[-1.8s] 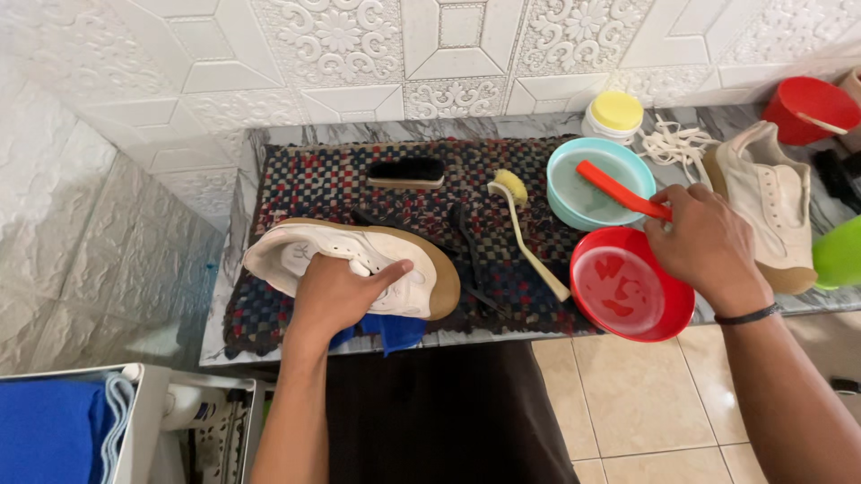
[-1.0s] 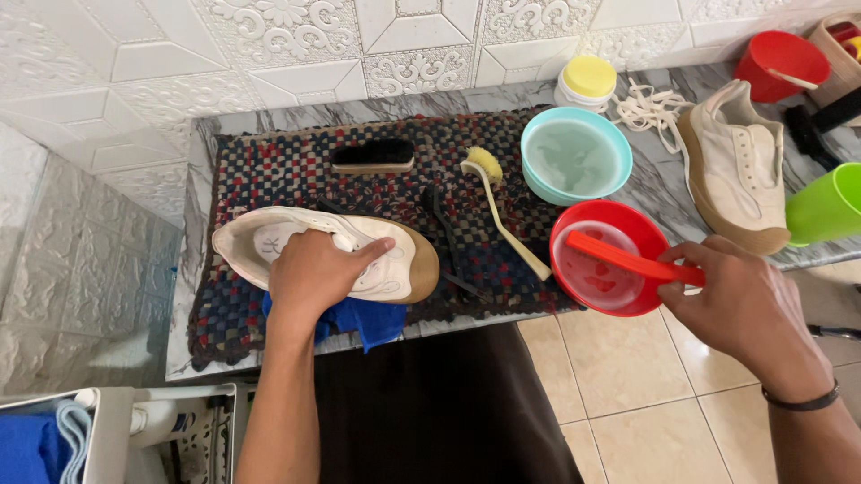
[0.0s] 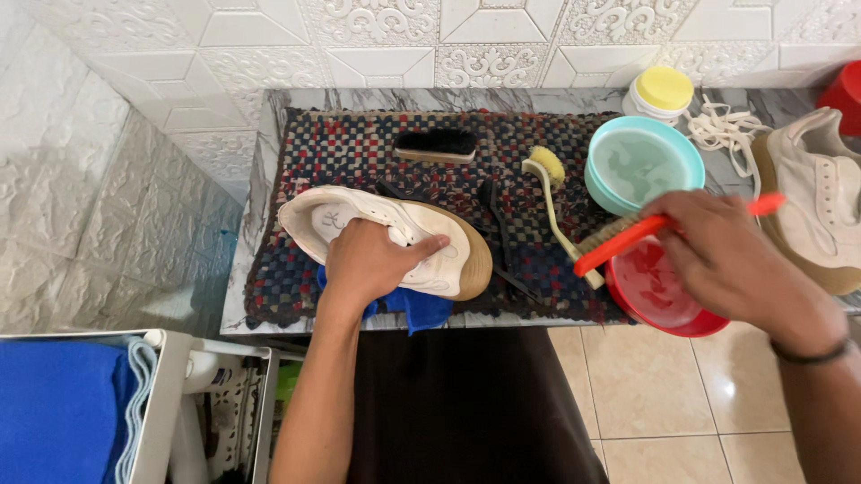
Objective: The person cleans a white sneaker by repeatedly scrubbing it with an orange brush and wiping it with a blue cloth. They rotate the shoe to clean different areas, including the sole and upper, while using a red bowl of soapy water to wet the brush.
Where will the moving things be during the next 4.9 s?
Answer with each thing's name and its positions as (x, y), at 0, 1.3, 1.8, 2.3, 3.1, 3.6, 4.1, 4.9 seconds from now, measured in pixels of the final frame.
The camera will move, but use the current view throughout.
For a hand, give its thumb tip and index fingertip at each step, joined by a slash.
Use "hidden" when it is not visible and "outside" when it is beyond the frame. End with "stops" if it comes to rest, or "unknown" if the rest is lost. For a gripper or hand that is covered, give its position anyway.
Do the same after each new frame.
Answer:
orange long-handled brush: (673, 225) (523, 177) (528, 177) (515, 211) (506, 215) (509, 211) (519, 199) (514, 207)
left hand: (444, 238)/(381, 270) (436, 241)/(396, 257) (440, 240)/(395, 257) (440, 239)/(396, 243) stops
right hand: (668, 232)/(645, 221) (494, 195)/(507, 193) (500, 192)/(516, 191) (487, 228)/(501, 227) (477, 229)/(496, 230) (475, 227)/(494, 223) (487, 212)/(502, 210) (482, 221)/(497, 216)

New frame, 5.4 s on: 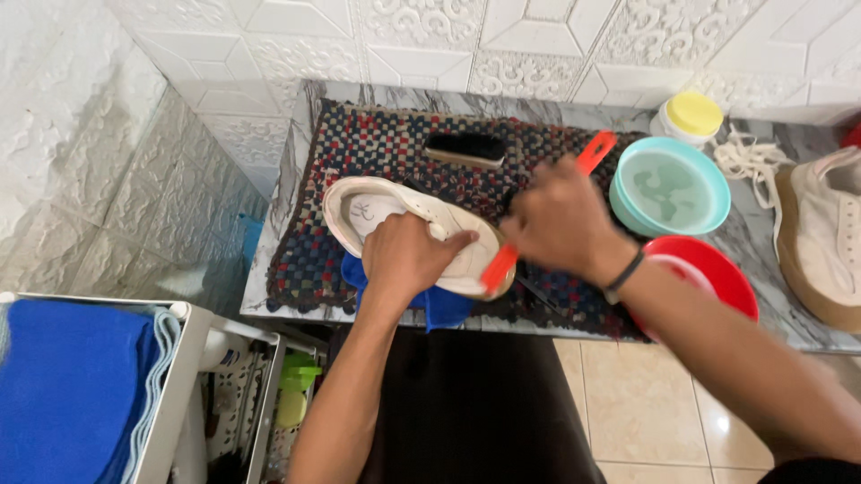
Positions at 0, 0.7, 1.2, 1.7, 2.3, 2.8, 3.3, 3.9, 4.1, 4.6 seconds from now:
white sneaker with gum sole: (420, 234) (415, 235) (394, 248) (404, 277) (406, 290) (392, 318) (340, 335) (331, 336) (336, 334) (344, 334)
orange long-handled brush: (548, 212) (573, 193) (575, 216) (568, 200) (591, 370) (547, 311) (542, 246) (495, 289) (531, 233) (506, 281)
left hand: (470, 237)/(427, 240) (471, 239)/(423, 247) (438, 217)/(420, 226) (455, 258)/(420, 256) (445, 297)/(425, 297) (420, 300)/(424, 301) (376, 315)/(379, 302) (376, 323)/(377, 306) (361, 328)/(351, 305) (357, 313)/(356, 302)
right hand: (512, 222)/(522, 215) (538, 198)/(555, 201) (544, 219)/(554, 224) (534, 202)/(558, 213) (576, 327)/(572, 354) (531, 281)/(557, 308) (519, 223)/(535, 257) (475, 264)/(500, 293) (510, 210)/(532, 241) (488, 257)/(514, 282)

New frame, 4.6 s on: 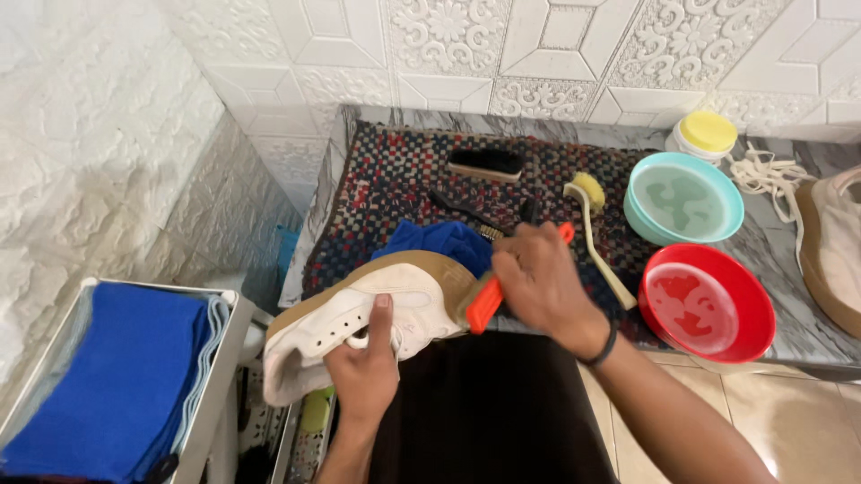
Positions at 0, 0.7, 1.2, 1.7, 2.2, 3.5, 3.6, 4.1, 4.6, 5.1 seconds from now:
white sneaker with gum sole: (370, 320) (365, 320) (382, 314) (414, 271) (406, 263) (455, 329) stops
orange long-handled brush: (518, 277) (516, 263) (662, 209) (744, 227) (781, 272) (613, 237) (589, 250) (598, 227) (577, 281) (627, 223)
left hand: (382, 301)/(382, 293) (378, 301)/(375, 292) (370, 304)/(379, 299) (458, 296)/(443, 264) (406, 284)/(401, 251) (473, 337)/(437, 325) (474, 337)/(440, 322) (482, 337)/(447, 325) (480, 334)/(447, 316) (479, 330)/(439, 323)
right hand: (502, 255)/(526, 277) (496, 240)/(512, 269) (652, 218)/(649, 202) (744, 235)/(730, 220) (780, 284)/(775, 261) (595, 227)/(625, 247) (567, 240)/(592, 258) (579, 222)/(604, 238) (554, 271)/(582, 287) (603, 218)/(625, 236)

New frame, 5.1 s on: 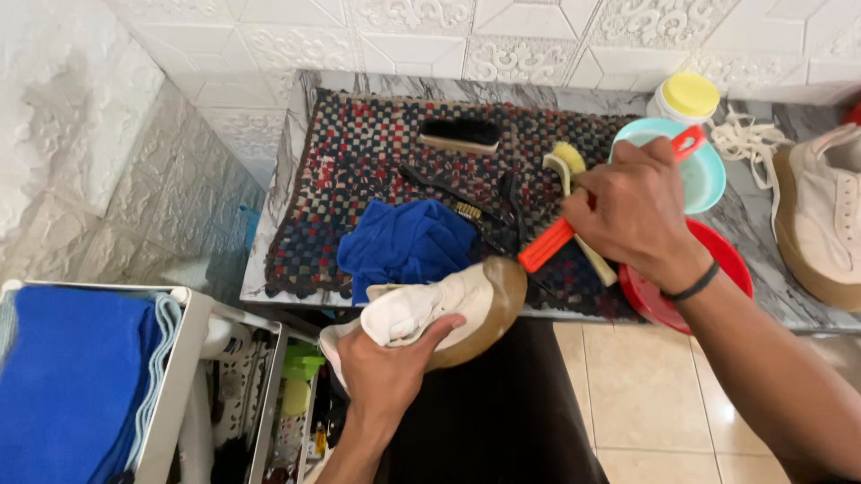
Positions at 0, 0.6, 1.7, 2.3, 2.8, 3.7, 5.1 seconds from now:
white sneaker with gum sole: (430, 317) (434, 315) (435, 316) (426, 324) (430, 320) (432, 319) (410, 313)
orange long-handled brush: (609, 199) (607, 197) (593, 201) (565, 247) (587, 230) (589, 249) (537, 256)
left hand: (456, 318)/(413, 312) (460, 319)/(422, 311) (463, 318)/(429, 300) (470, 325)/(434, 332) (464, 319)/(426, 300) (460, 316)/(432, 302) (431, 307)/(410, 306)
right hand: (584, 195)/(607, 213) (582, 187)/(599, 209) (573, 196)/(594, 216) (542, 242)/(566, 259) (569, 219)/(582, 237) (574, 234)/(581, 258) (527, 231)/(539, 258)

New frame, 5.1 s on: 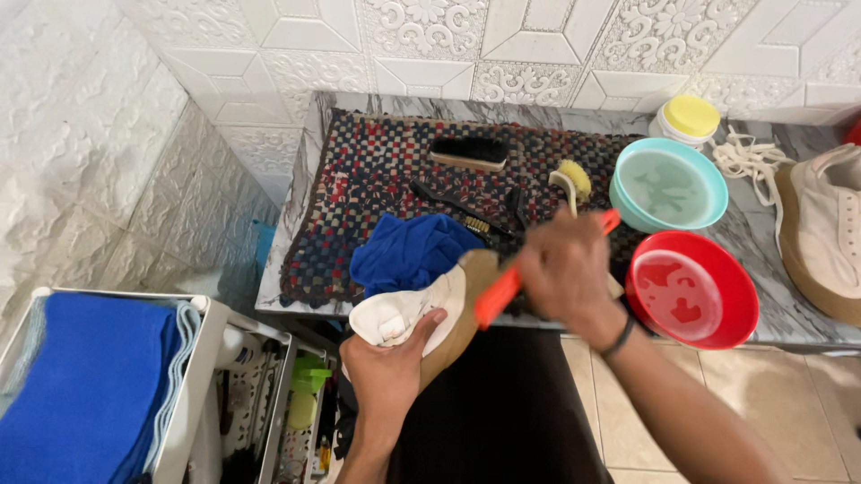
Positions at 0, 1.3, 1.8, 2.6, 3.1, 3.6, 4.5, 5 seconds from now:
white sneaker with gum sole: (421, 320) (328, 326) (351, 346) (349, 346) (353, 337) (341, 317) (393, 311) (425, 317)
orange long-handled brush: (545, 266) (511, 220) stops
crumpled blue cloth: (410, 250) (422, 260) (408, 252) (422, 241) (418, 239) (433, 280) (406, 222) (406, 222)
left hand: (441, 315)/(420, 314) (363, 314)/(330, 316) (409, 327)/(384, 330) (405, 331)/(375, 366) (393, 330)/(370, 333) (375, 299)/(363, 312) (405, 319)/(374, 300) (385, 369)/(405, 329)
right hand: (535, 241)/(547, 268) (398, 304)/(399, 282) (387, 249)/(384, 243) (390, 262)/(370, 263) (418, 235)/(404, 225) (397, 326)/(398, 307) (461, 327)/(451, 240) (468, 320)/(461, 258)

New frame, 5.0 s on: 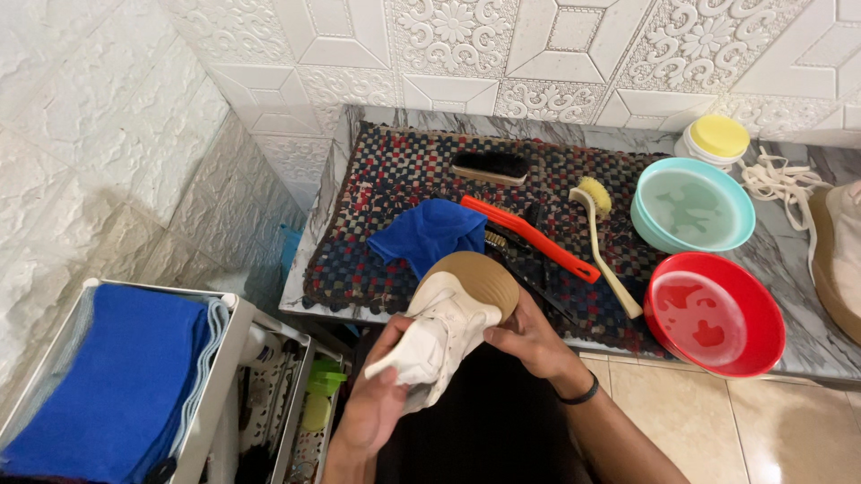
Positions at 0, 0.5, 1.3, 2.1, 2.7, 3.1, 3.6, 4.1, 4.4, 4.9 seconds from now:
white sneaker with gum sole: (441, 325) (426, 314) (440, 330) (456, 343) (467, 368) (429, 361) (417, 327) stops
small black brush with brass bristles: (490, 235) (490, 235) (722, 227) (761, 324) (751, 346) (659, 310) (594, 273) (586, 275) (583, 290) (583, 294)
left hand: (401, 373)/(421, 336) (302, 347)/(375, 276) (436, 315)/(446, 274) (498, 336)/(471, 315) (527, 380)/(493, 348) (507, 379)/(474, 351) (492, 340)/(463, 316) stops
right hand: (483, 330)/(479, 269) (517, 275)/(516, 254) (741, 239)/(719, 220) (789, 356)/(759, 317) (738, 329)/(739, 345) (611, 280)/(649, 321) (558, 252)/(589, 287) (549, 257)/(580, 290) (543, 269)/(573, 302) (542, 275)/(573, 312)

